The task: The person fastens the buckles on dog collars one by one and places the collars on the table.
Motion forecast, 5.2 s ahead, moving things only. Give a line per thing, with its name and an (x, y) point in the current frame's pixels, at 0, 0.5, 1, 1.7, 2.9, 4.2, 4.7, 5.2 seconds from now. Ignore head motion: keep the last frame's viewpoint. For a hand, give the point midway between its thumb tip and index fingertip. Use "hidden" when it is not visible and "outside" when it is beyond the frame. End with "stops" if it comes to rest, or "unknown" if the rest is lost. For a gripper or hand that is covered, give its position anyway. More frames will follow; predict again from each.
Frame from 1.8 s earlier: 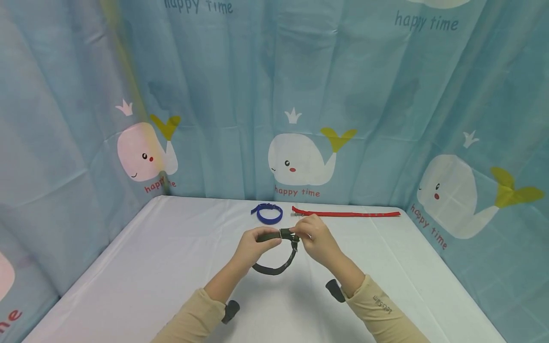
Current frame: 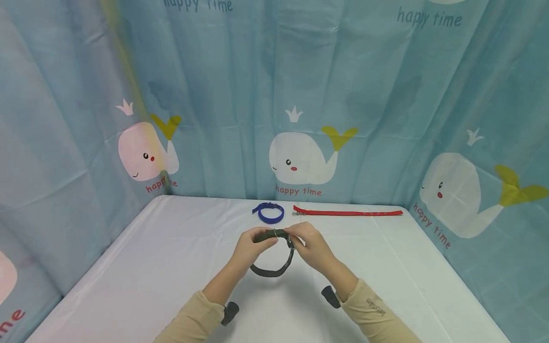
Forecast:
dark green dog collar: (272, 253) (268, 249) (270, 247) (272, 241) stops
left hand: (270, 238) (260, 231) (253, 234) (251, 240) (251, 243) (255, 234) (274, 221) (283, 213)
right hand: (281, 236) (278, 255) (278, 260) (281, 247) (285, 246) (347, 234) (392, 225) (409, 219)

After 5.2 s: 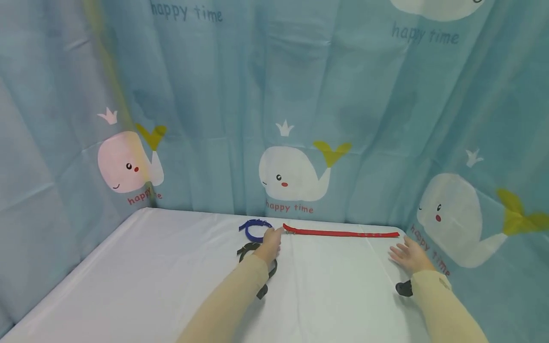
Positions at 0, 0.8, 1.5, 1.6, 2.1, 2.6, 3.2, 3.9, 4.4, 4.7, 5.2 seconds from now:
red dog collar: (341, 233) (341, 233) (344, 233) (344, 236) (348, 243) (336, 246) (320, 256) (310, 273) (301, 273) (298, 273) (292, 281)
left hand: (271, 231) (280, 227) (284, 233) (286, 233) (290, 229) (275, 228) (255, 230) (245, 236) (237, 237) stops
right hand: (405, 241) (406, 234) (404, 225) (403, 222) (391, 231) (389, 228) (374, 236) (361, 242) (352, 241) (344, 241) (330, 240)

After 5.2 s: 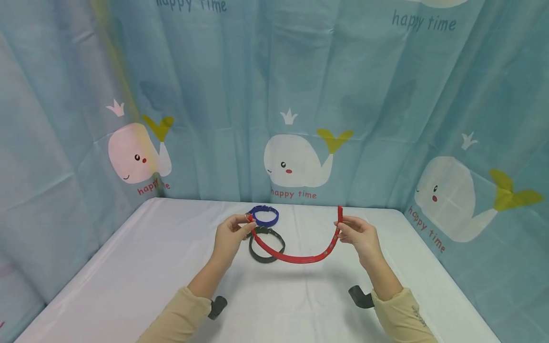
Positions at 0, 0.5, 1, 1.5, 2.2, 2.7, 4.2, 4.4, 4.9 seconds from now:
red dog collar: (302, 259) (296, 269) (292, 270) (289, 273) (287, 275) stops
left hand: (248, 222) (251, 223) (250, 223) (255, 227) (261, 229) (267, 232) (274, 241) (273, 240) (270, 236)
right hand: (335, 222) (316, 228) (308, 230) (301, 232) (291, 236) (286, 238) (280, 245) (283, 245) (286, 245)

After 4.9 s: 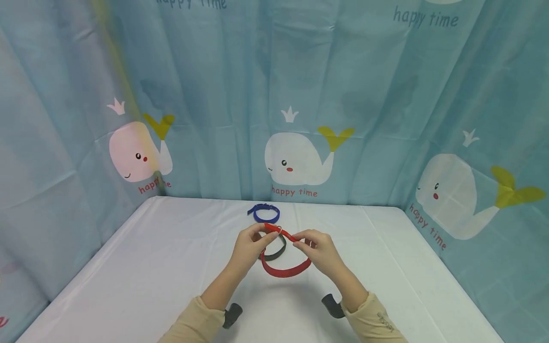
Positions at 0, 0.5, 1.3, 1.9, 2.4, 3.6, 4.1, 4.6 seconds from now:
red dog collar: (286, 272) (285, 274) (288, 272) (289, 273) (289, 277) (285, 271) (275, 266) (272, 261)
left hand: (271, 234) (274, 236) (286, 250) (289, 252) (294, 251) (282, 249) (274, 244) (274, 246)
right hand: (287, 243) (284, 244) (277, 238) (274, 241) (274, 231) (291, 225) (298, 233) (296, 244)

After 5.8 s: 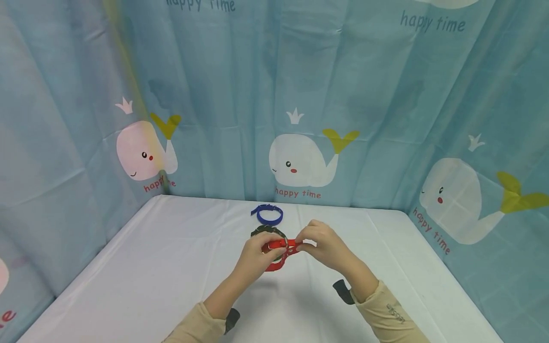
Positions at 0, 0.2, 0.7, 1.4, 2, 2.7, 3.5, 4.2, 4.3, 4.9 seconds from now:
red dog collar: (274, 266) (273, 270) (272, 281) (274, 272) (279, 272) (278, 269) stops
right hand: (291, 250) (289, 248) (288, 242) (286, 243) (285, 246) (285, 234) (278, 243) (283, 236) (284, 235) (288, 233)

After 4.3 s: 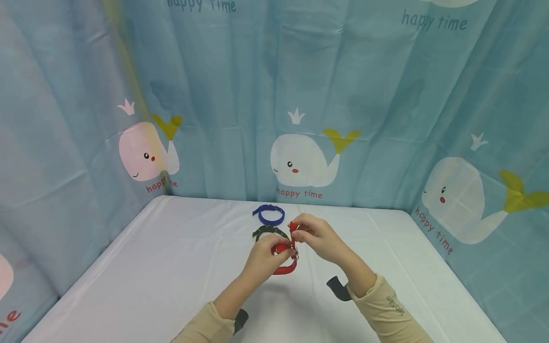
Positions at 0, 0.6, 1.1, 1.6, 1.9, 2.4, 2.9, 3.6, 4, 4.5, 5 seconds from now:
left hand: (287, 250) (285, 243) (284, 243) (279, 241) (276, 240) (277, 245) (276, 243) (273, 243) (275, 243) stops
right hand: (286, 234) (289, 233) (287, 237) (282, 245) (281, 245) (288, 236) (286, 238) (287, 240) (286, 240) (286, 244) (285, 245)

